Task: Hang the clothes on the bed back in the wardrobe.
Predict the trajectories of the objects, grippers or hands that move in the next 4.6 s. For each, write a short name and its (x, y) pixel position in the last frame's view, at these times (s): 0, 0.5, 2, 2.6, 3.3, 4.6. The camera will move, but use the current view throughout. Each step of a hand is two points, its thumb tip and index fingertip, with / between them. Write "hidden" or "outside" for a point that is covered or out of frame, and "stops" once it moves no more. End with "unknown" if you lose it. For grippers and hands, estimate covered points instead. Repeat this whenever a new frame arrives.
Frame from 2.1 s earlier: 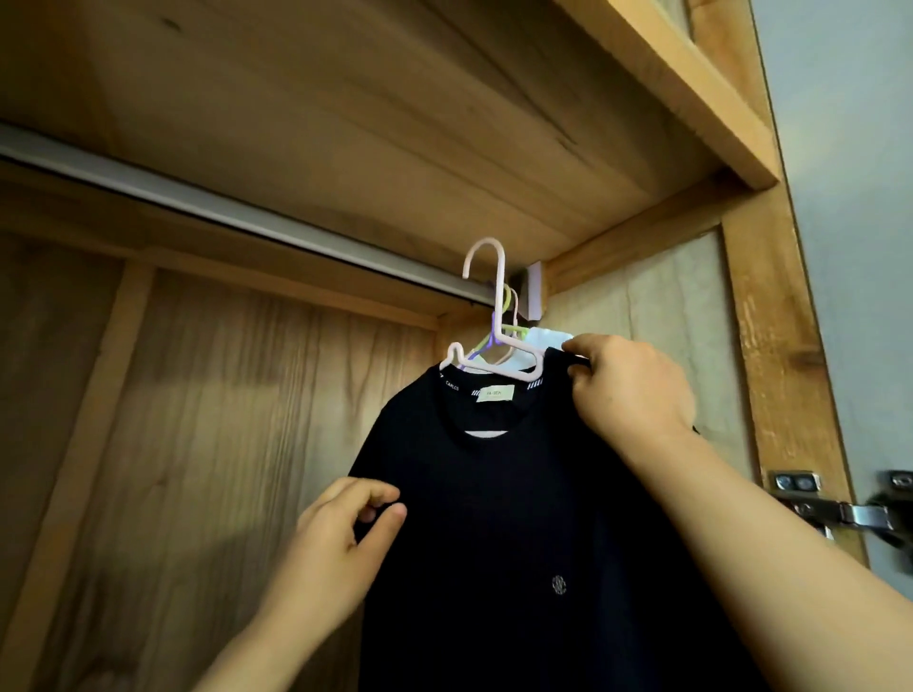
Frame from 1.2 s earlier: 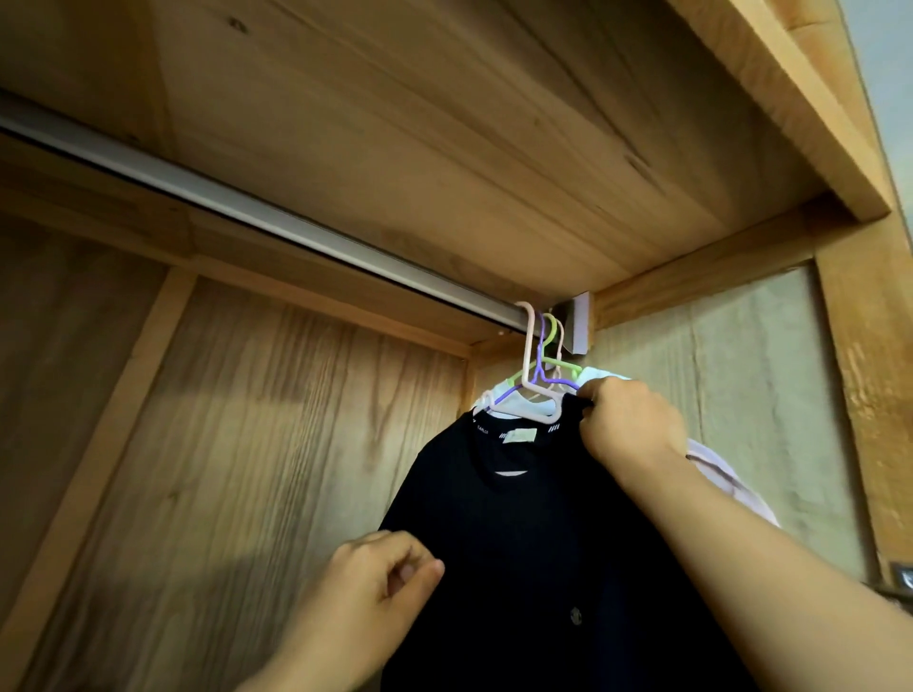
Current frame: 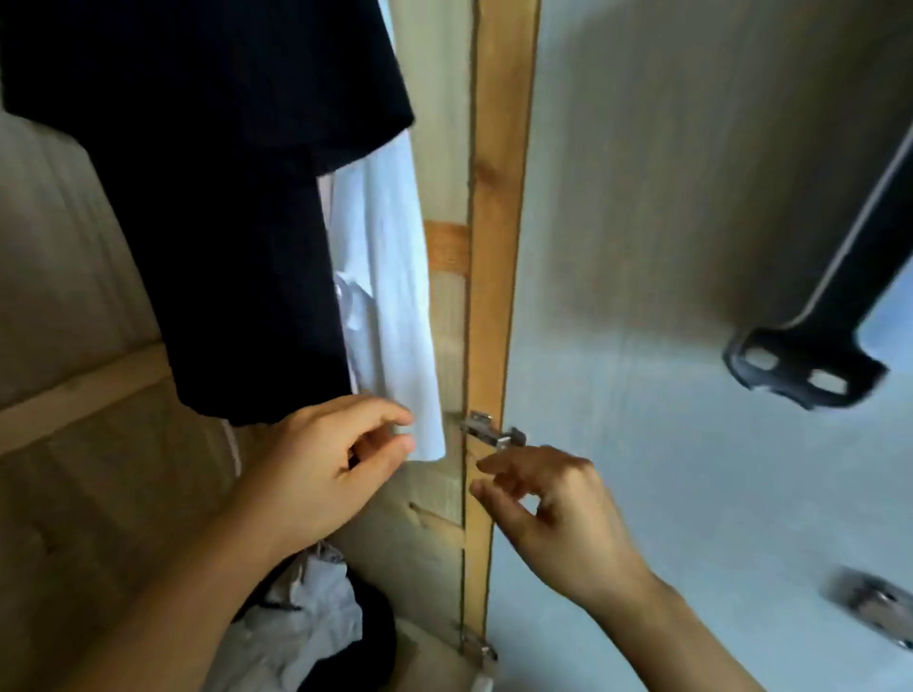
left hand: (412, 441)/(416, 428) outside unknown
right hand: (469, 482)/(465, 471) outside unknown

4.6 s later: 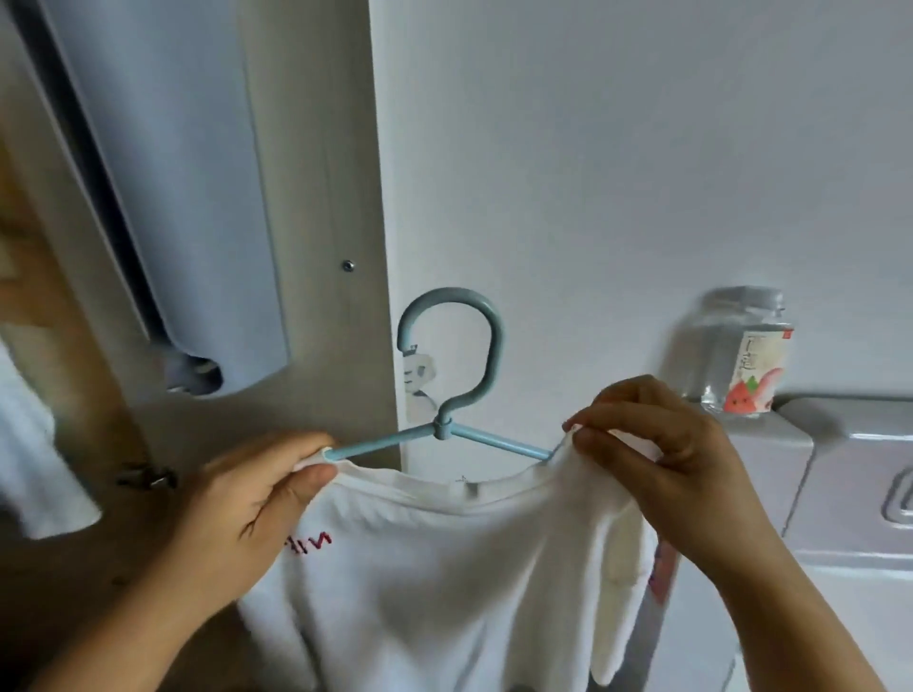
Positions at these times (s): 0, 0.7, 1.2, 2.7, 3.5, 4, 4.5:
white Nike T-shirt on light blue hanger: (449, 606) (40, 658) outside outside outside outside outside
left hand: (326, 457)/(339, 433) outside unknown
right hand: (581, 434)/(562, 432) (208, 362)/(196, 364) outside outside outside outside outside

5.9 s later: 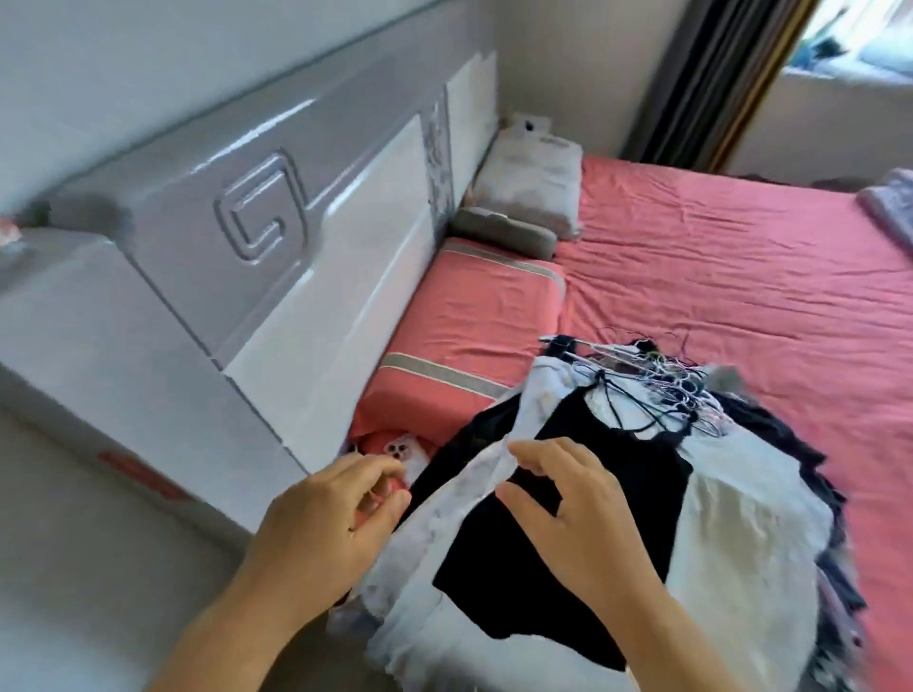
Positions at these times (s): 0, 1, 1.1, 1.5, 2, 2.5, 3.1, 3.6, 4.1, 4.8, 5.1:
black camisole on blue wire hanger: (564, 521) (564, 521) (566, 526) (576, 521) (609, 443) (549, 430) outside hidden hidden hidden hidden
left hand: (415, 496)/(419, 478) (625, 395)/(624, 394) (627, 397)/(625, 396) (629, 388)/(629, 386) (607, 293)/(583, 280) (485, 318)/(472, 332) unknown
right hand: (495, 485)/(497, 446) (689, 414)/(689, 408) (686, 413)/(687, 409) (692, 405)/(685, 407) (694, 315)/(690, 305) (592, 282)/(604, 266) unknown

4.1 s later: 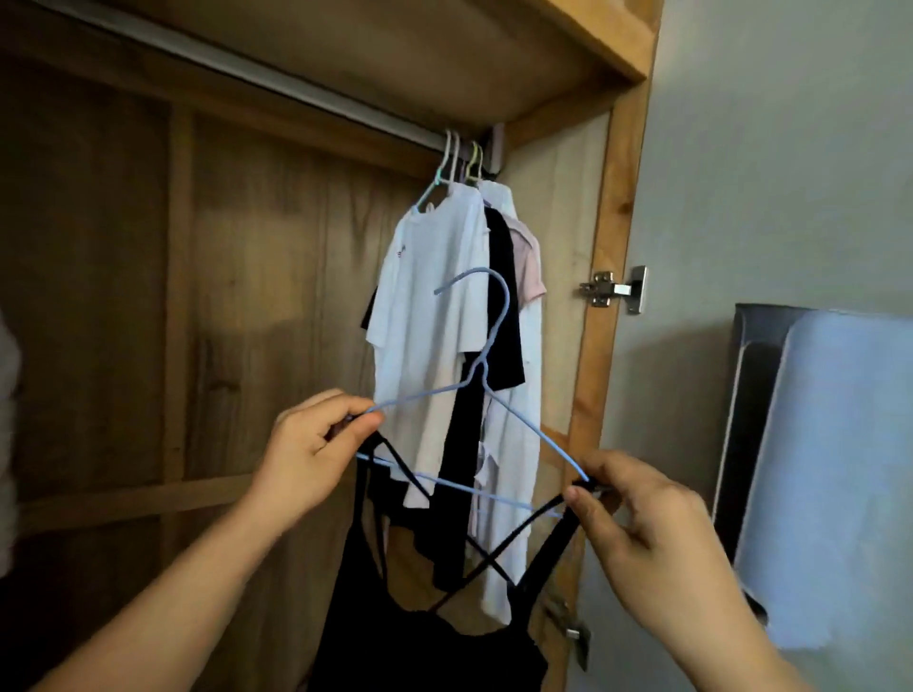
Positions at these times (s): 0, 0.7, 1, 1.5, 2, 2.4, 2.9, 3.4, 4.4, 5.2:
black camisole on blue wire hanger: (428, 656) (420, 373) (440, 322) (436, 322) (419, 333) (394, 341) stops
left hand: (377, 412)/(379, 424) (377, 237)/(382, 231) (388, 208)/(390, 200) (397, 224)/(402, 216) (404, 231)/(407, 220) (429, 347)/(437, 338) outside unknown
right hand: (563, 489)/(553, 464) (475, 227)/(461, 200) (473, 155)/(464, 138) (477, 216)/(457, 191) (449, 215)/(468, 179) (482, 365)/(495, 344) outside unknown

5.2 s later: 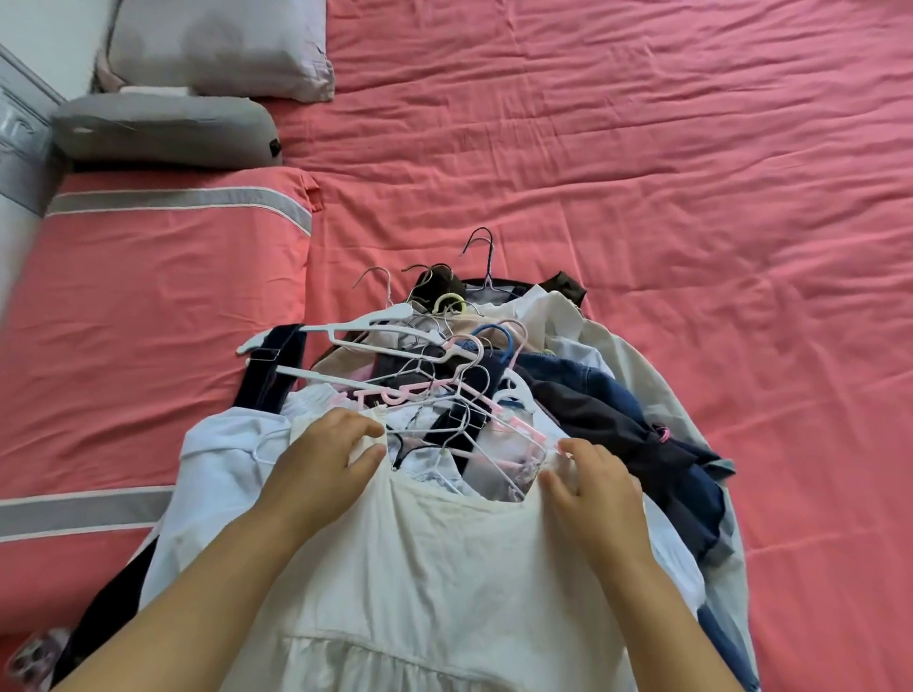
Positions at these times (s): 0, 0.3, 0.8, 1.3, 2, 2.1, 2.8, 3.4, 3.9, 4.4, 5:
cream sleeveless dress on wire hanger: (435, 614) (441, 607) (356, 651) hidden hidden hidden hidden hidden hidden hidden hidden
left hand: (380, 442)/(385, 430) (368, 423)/(352, 384) outside unknown
right hand: (548, 464)/(556, 442) (560, 460)/(561, 443) (398, 482)/(396, 461) unknown

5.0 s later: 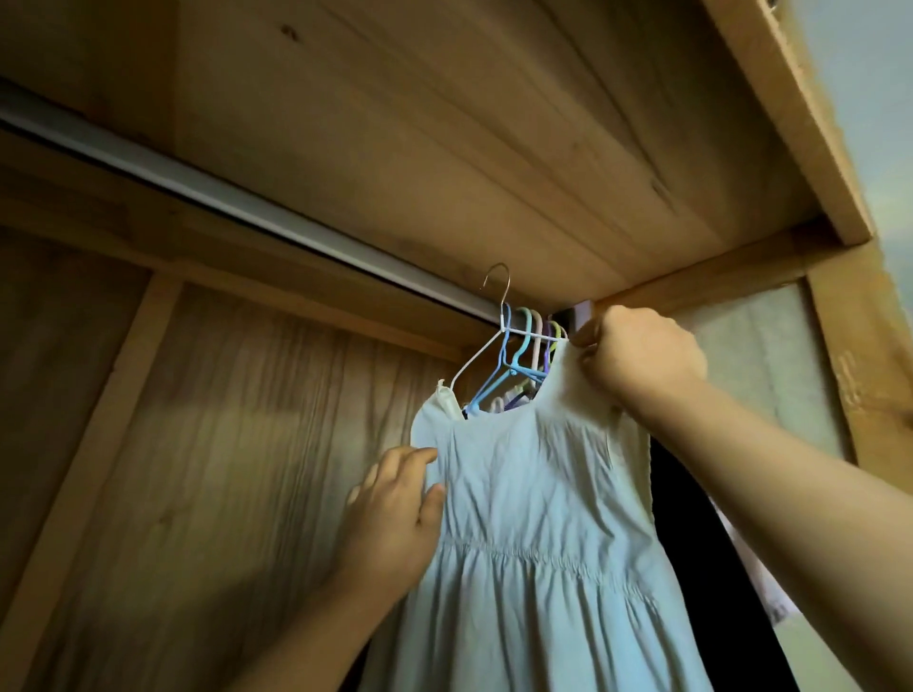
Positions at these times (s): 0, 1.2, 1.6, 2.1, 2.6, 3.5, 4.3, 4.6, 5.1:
cream sleeveless dress on wire hanger: (535, 556) outside outside outside outside outside outside (475, 667) (437, 578)
left hand: (437, 484)/(434, 460) outside/(599, 620) (551, 689)/(516, 542) (379, 683)/(413, 580) (349, 691)/(366, 580) (329, 672)/(357, 567) (499, 493)/(544, 394) (566, 417)/(564, 335) (478, 396)/(505, 328)
right hand: (595, 344)/(590, 332) outside/(850, 632) outside outside/(501, 649) outside/(533, 661) (637, 652)/(664, 628) (577, 566)/(574, 527) (581, 480)/(552, 396) (507, 455)/(488, 375)

